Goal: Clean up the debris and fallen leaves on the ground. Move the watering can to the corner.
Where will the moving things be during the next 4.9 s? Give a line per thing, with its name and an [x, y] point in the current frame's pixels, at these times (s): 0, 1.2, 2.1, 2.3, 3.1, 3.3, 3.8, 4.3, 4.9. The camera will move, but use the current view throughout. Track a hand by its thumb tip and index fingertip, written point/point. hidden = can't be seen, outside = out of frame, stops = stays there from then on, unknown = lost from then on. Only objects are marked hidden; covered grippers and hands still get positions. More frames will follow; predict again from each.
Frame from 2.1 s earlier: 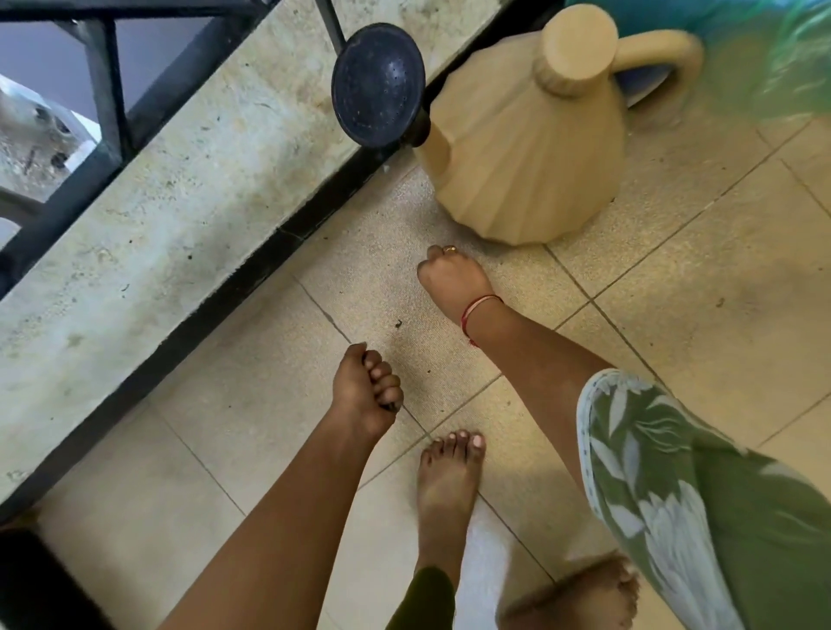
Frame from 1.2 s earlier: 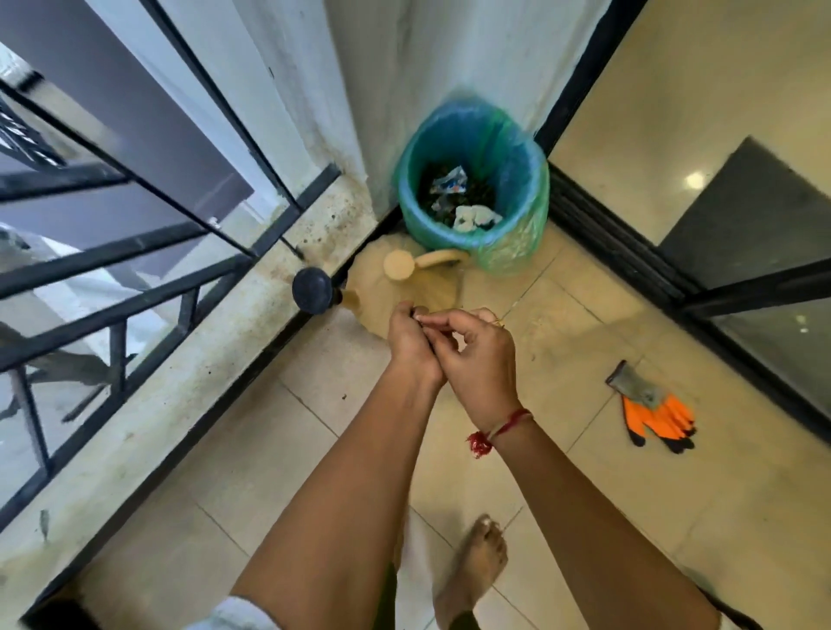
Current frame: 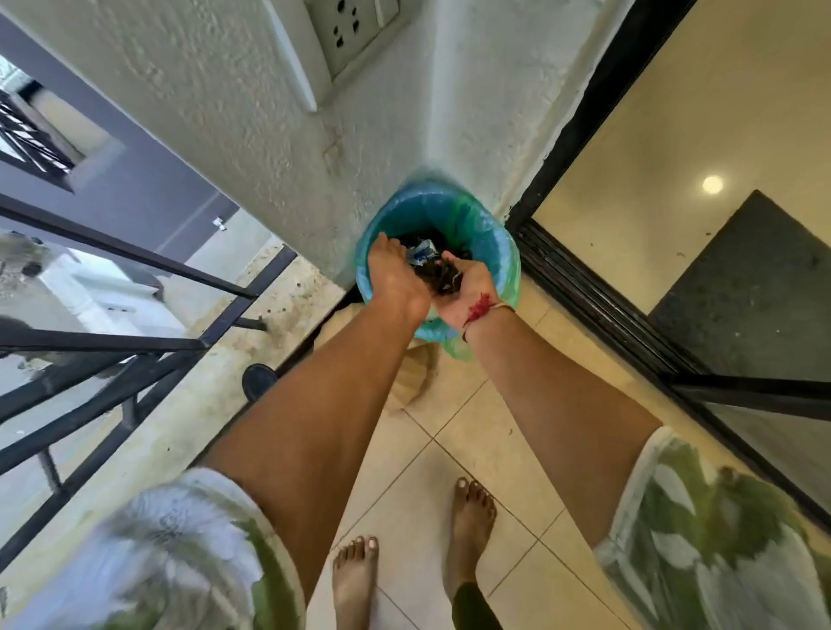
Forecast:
left hand: [392, 233]/[408, 235] [647, 621]/outside outside outside outside outside outside outside outside
right hand: [449, 266]/[441, 259] outside outside outside outside outside outside outside outside

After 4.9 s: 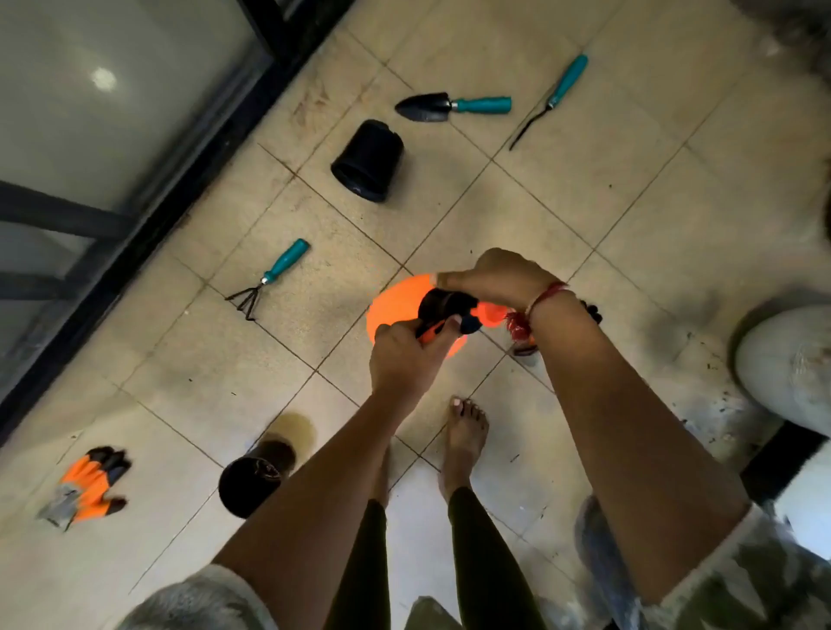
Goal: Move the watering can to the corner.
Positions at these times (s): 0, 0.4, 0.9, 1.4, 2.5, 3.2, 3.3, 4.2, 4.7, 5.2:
orange pump spray bottle: [422, 314] [388, 305] [388, 310] [401, 373] outside outside outside outside outside outside
left hand: [457, 318]/[437, 353] [387, 299]/[396, 364] [491, 389]/[453, 294] [262, 365]/[307, 357] outside outside outside outside outside outside
right hand: [432, 273]/[471, 290] [481, 254]/[477, 293] [417, 309]/[426, 322] [389, 401]/[414, 396] outside outside outside outside outside outside

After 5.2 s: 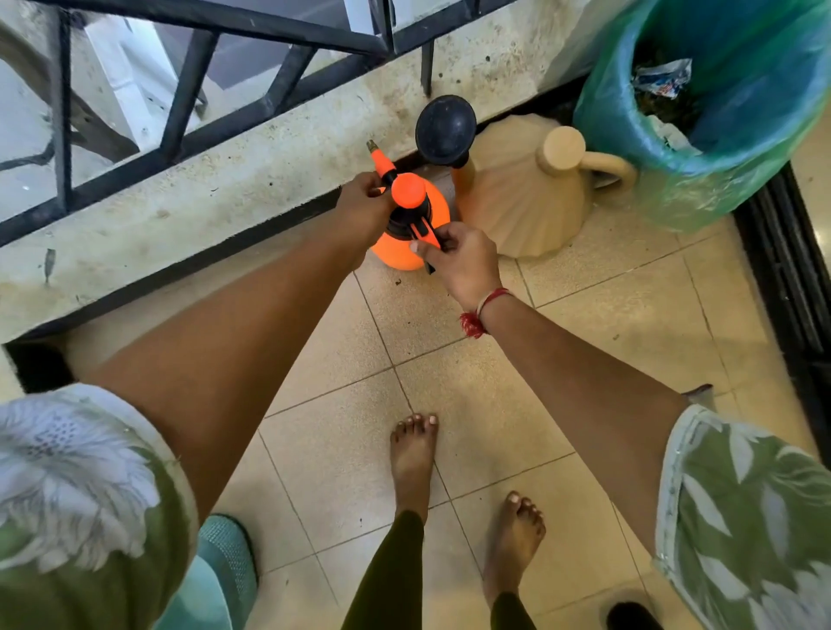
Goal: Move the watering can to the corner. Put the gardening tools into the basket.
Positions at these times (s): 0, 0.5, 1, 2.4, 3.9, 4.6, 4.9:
teal plastic basket: [214, 575] [214, 575] [214, 575] [214, 575] [214, 575] [214, 575] [180, 588]
left hand: [398, 185]/[390, 179] [351, 233]/[325, 224] [695, 492]/[685, 456] outside outside outside outside
right hand: [412, 242]/[425, 244] [462, 268]/[475, 258] [799, 529]/[806, 518] outside outside outside [239, 590]/[223, 592]

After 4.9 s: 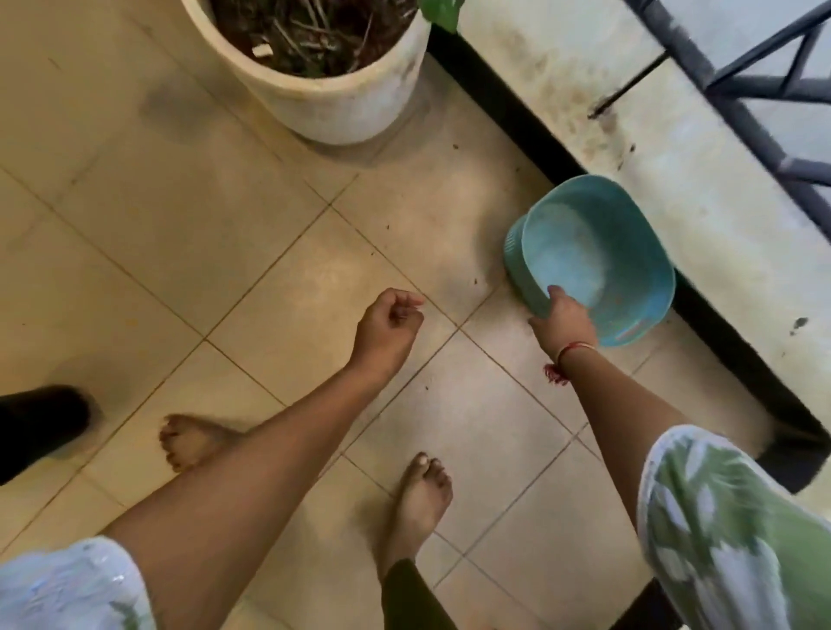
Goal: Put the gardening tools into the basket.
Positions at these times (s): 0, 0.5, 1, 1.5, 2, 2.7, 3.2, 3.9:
teal plastic basket: [591, 261] [534, 250] outside outside outside outside outside outside
left hand: [415, 314]/[422, 304] [354, 295]/[357, 285] outside outside outside outside outside outside
right hand: [537, 317]/[550, 296] [507, 329]/[488, 314] [142, 356]/[130, 352] outside unknown

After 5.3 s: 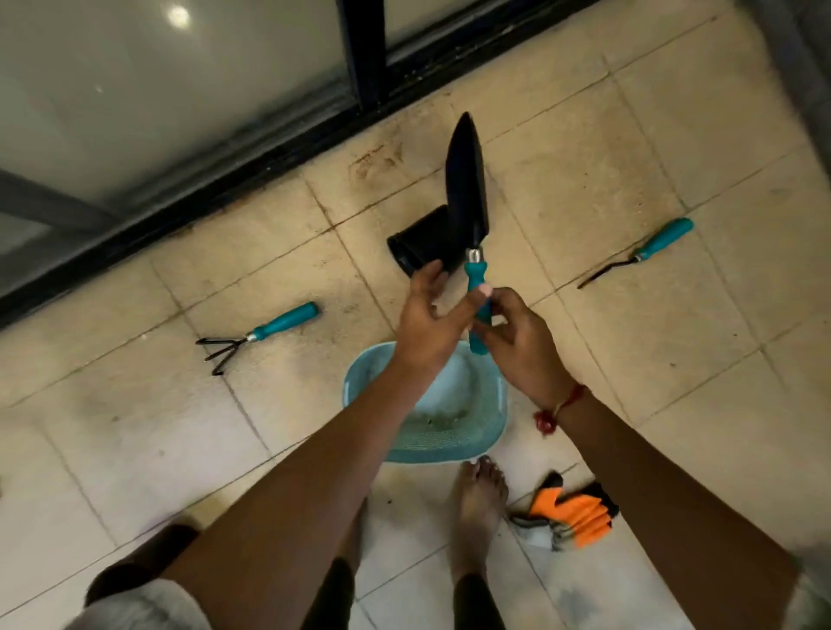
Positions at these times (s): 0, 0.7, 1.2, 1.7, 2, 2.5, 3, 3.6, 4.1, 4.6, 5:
teal-handled trowel: [473, 240] [195, 375] [218, 409] [247, 371] [318, 337] [460, 305] [523, 295] [519, 289] [480, 317] [389, 373] [367, 383]
teal-handled three-prong hand rake: [257, 335] [257, 335] [255, 333] [282, 306] [356, 308] [476, 331] [534, 309] [524, 302] [487, 333] [384, 396] [359, 416]
teal-handled narrow weeder: [638, 253] [638, 253] [638, 253] [638, 253] [638, 253] [638, 253] [638, 253] [630, 276] [574, 320] [407, 392] [391, 412]
left hand: [490, 287]/[455, 266] [219, 366]/[211, 386] [238, 377]/[233, 402] [262, 330]/[279, 356] [351, 310]/[364, 322] [503, 354]/[493, 324] [552, 331]/[553, 305] [530, 322]/[545, 301] [510, 346]/[511, 326] [426, 391]/[413, 379] [395, 404]/[384, 390]
right hand: [467, 320]/[475, 301] [299, 331]/[295, 315] [293, 312]/[288, 301] [320, 358]/[332, 345] [387, 370]/[393, 358] [488, 402]/[500, 385] [648, 294]/[650, 258] [638, 268]/[632, 265] [573, 321]/[565, 325] [404, 409]/[398, 396] [352, 481]/[360, 425]

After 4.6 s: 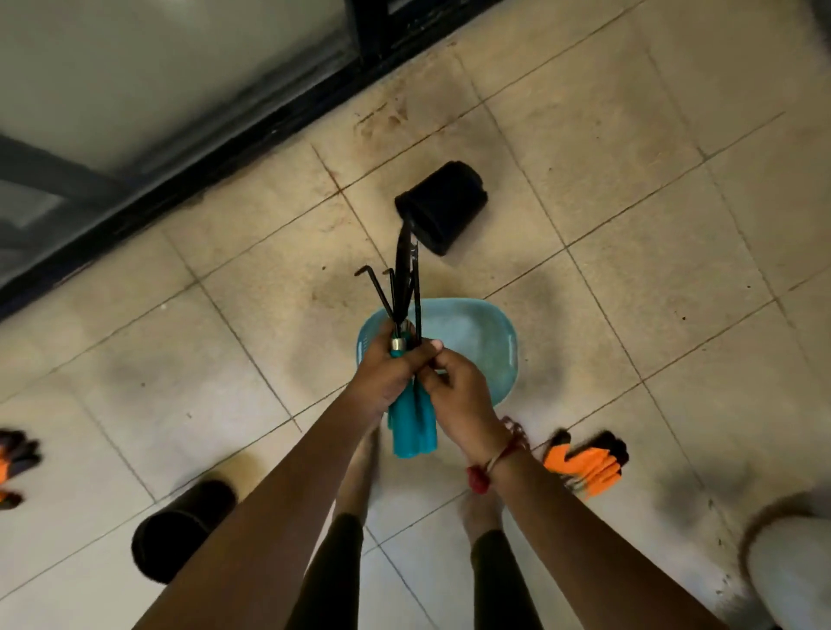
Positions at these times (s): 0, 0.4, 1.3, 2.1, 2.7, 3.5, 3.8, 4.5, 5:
teal-handled trowel: [403, 331] [373, 345] [333, 385] [367, 383] [370, 372] [389, 408] [387, 393] [400, 384] [402, 386]
teal-handled three-prong hand rake: [399, 351] [365, 374] [356, 390] [376, 393] [383, 391] [378, 419] [363, 405] [358, 400] [376, 372]
teal-handled narrow weeder: [421, 348] [410, 365] [373, 361] [402, 367] [412, 374] [372, 440] [351, 422] [349, 420] hidden
left hand: [438, 345]/[426, 333] [409, 358]/[399, 344] [325, 377]/[311, 364] [348, 374]/[345, 369] [340, 362]/[338, 358] [392, 378]/[403, 389] [353, 407]/[350, 388] [364, 373]/[344, 360] [391, 385]/[373, 369]
right hand: [418, 362]/[412, 351] [371, 429]/[376, 380] [392, 396]/[379, 365] [412, 379]/[401, 366] [396, 400]/[403, 368] [374, 381]/[364, 385] [356, 380]/[354, 387] [382, 381]/[415, 370] [393, 383]/[410, 365]

